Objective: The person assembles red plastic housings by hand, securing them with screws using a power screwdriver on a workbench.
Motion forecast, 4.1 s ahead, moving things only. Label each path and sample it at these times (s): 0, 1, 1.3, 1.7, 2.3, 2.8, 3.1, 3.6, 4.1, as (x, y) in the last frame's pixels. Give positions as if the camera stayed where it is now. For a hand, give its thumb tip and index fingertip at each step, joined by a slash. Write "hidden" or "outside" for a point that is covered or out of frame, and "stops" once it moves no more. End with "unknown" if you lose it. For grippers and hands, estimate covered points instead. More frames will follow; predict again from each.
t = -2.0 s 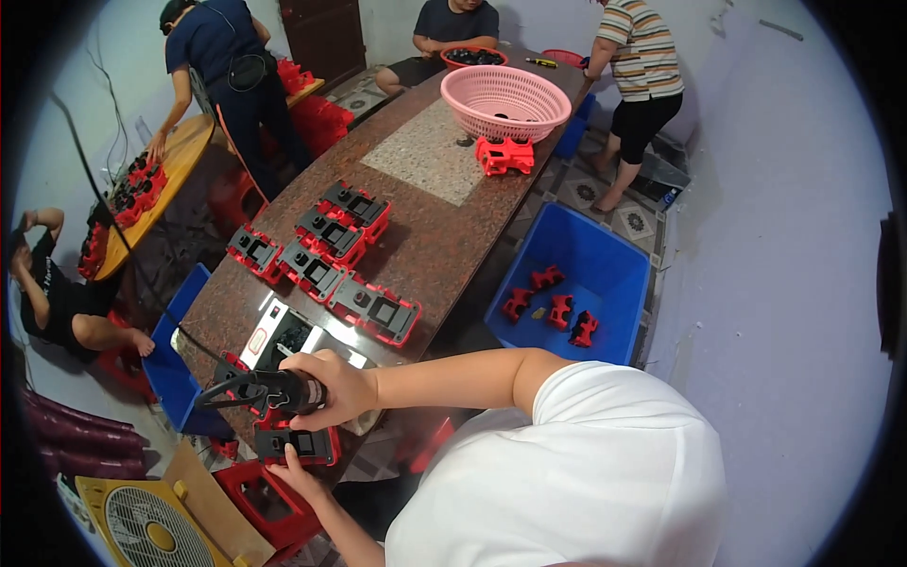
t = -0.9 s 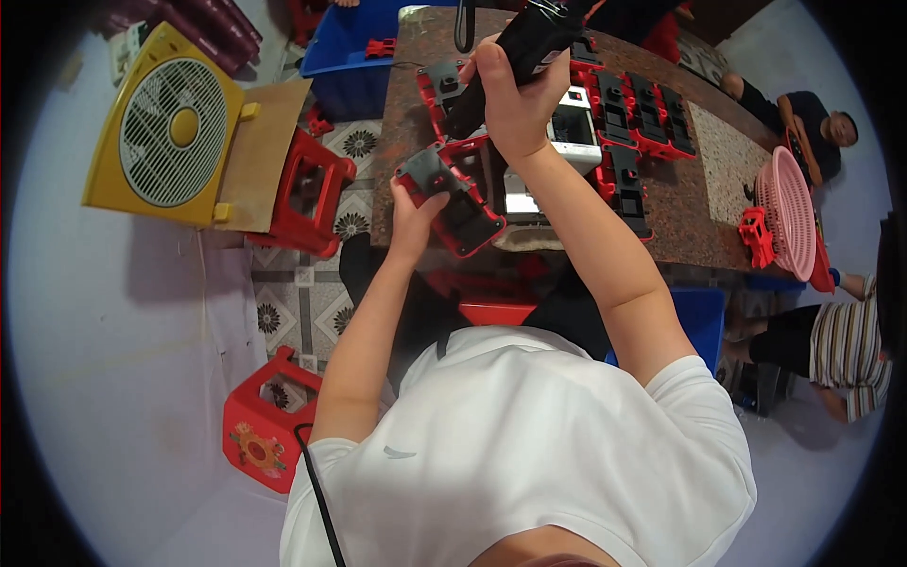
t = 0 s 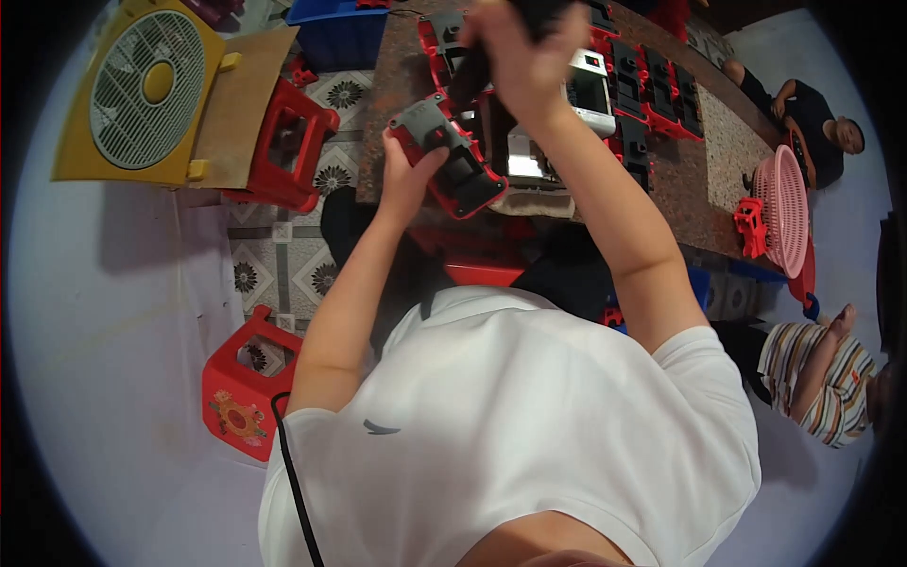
black corded power screwdriver: (503, 40) (516, 39) (434, 32) (410, 33) (444, 18) (650, 200) (664, 213) (629, 222) (558, 238)
red housing with black base: (446, 156) (447, 159) (453, 158) (454, 161) (449, 158) (393, 122) (450, 85) (386, 93) (760, 217)
left hand: (445, 149)/(417, 119) (443, 148)/(411, 118) (449, 150)/(414, 116) (450, 149)/(415, 116) (452, 150)/(413, 117) (371, 128)/(394, 115) (421, 74)/(439, 75) (340, 65)/(375, 56) (776, 227)/(768, 188)
right hand: (518, 10)/outside outside (381, 21)/outside (368, 35)/(394, 4) outside (667, 189)/(668, 155) (654, 200)/(669, 187) (603, 241)/(631, 213) (544, 271)/(561, 233)

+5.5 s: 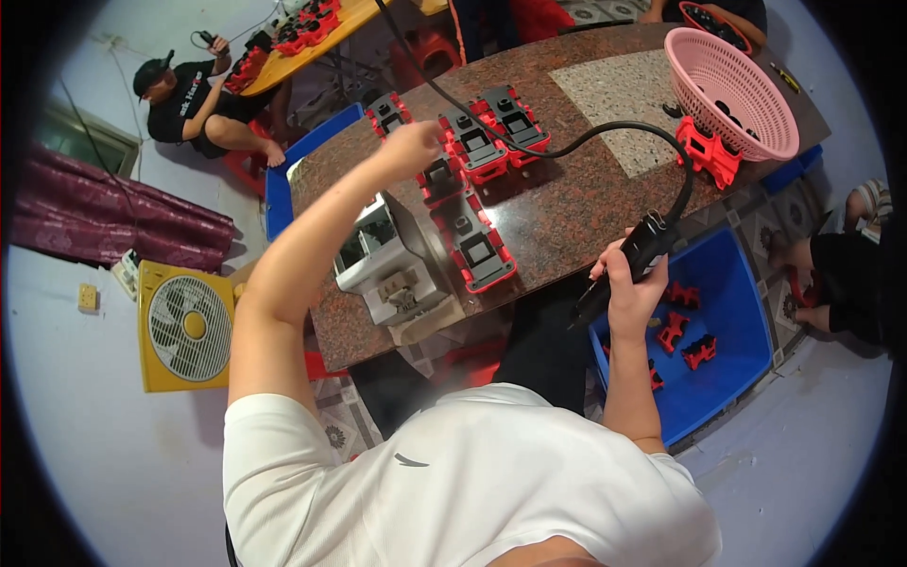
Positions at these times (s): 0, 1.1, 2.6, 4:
black corded power screwdriver: (628, 264) (595, 291) (453, 315) (344, 286)
red housing with black base: (475, 145) (265, 163) (328, 303) (346, 309)
red housing with black base: (513, 122) (281, 145) (281, 278) (281, 278)
left hand: (446, 151)/(444, 136) (297, 172)/(277, 157) (328, 296)/(307, 281) (335, 304)/(323, 290)
right hand: (614, 246)/(630, 227) (593, 276)/(614, 238) (428, 299)/(446, 258) (328, 302)/(340, 242)

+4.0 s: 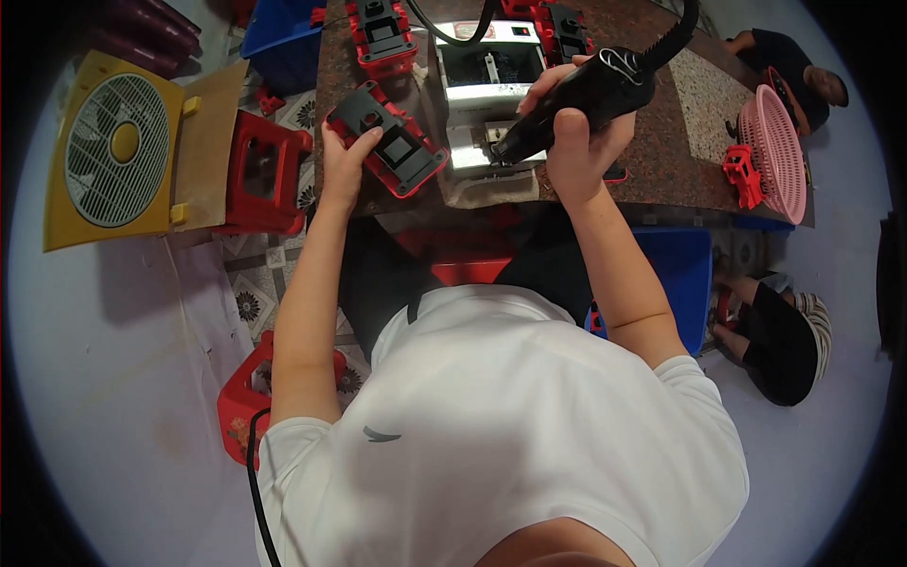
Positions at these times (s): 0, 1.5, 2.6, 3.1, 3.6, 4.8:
black corded power screwdriver: (574, 106) (472, 66) (557, 105) (562, 101) (554, 85) (552, 85)
red housing with black base: (385, 139) (388, 143) (390, 143) (366, 126) (366, 126) (384, 135)
left hand: (378, 127)/(353, 107) (383, 133)/(366, 113) (380, 132)/(362, 113) (465, 150)/(446, 87) (470, 146)/(458, 72) (354, 126)/(319, 113)
right hand: (560, 113)/(575, 55) (418, 73)/(454, 33) (551, 107)/(554, 54) (545, 109)/(557, 57) (524, 86)/(539, 46) (515, 80)/(546, 46)

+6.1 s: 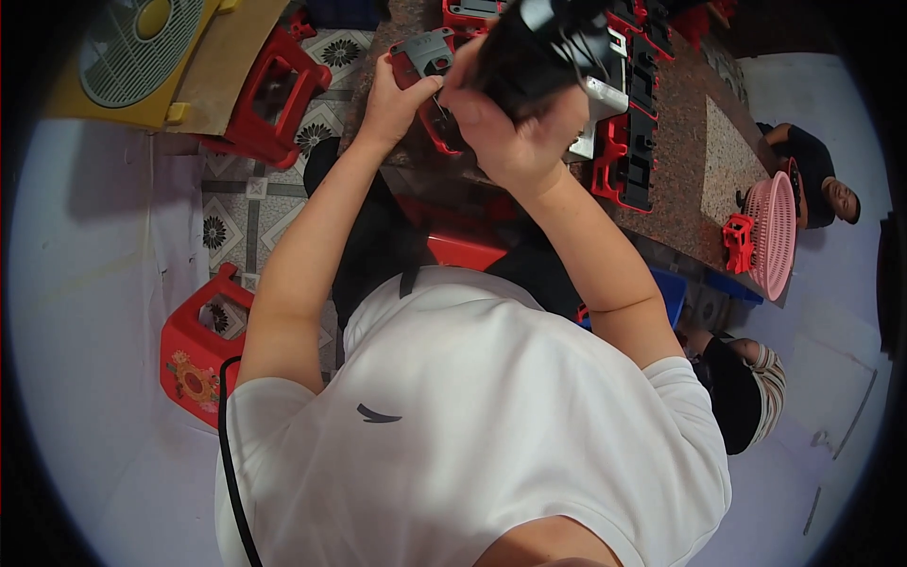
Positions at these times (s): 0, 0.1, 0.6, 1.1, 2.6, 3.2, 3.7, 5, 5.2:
black corded power screwdriver: (531, 57) (546, 62) (651, 120) (579, 19) (653, 119) outside outside (681, 148) (703, 171)
red housing with black base: (437, 85) (441, 88) (444, 92) (446, 105) (447, 108) (450, 111) (457, 111) (444, 62) (441, 46)
left hand: (436, 78)/(410, 51) (436, 78)/(414, 52) (432, 76)/(415, 54) (445, 94)/(426, 63) (441, 92)/(422, 66) (447, 93)/(423, 63) (452, 96)/(421, 62) (426, 28)/(437, 33) (430, 24)/(437, 24)
right hand: (429, 104)/(480, 25) (521, 85)/(544, 12) (642, 108)/(663, 71) outside (644, 109)/(664, 77) outside outside unknown

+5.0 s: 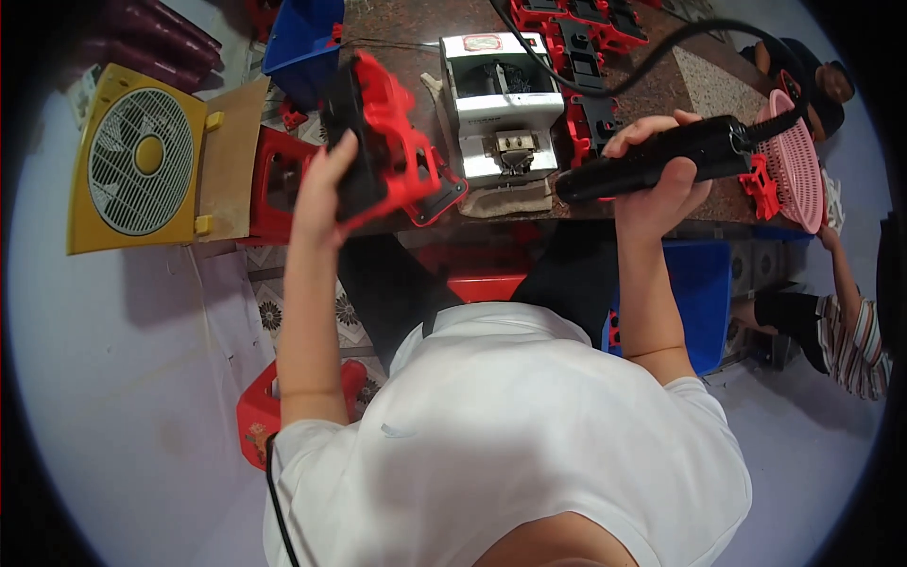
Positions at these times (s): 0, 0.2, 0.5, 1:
black corded power screwdriver: (588, 134) (631, 144) (594, 128) (573, 125)
red housing with black base: (380, 139) (374, 123) (337, 68) (382, 165)
left hand: (346, 122)/(363, 117) (351, 112)/(363, 106) (327, 65)/(337, 57) (389, 160)/(344, 142)

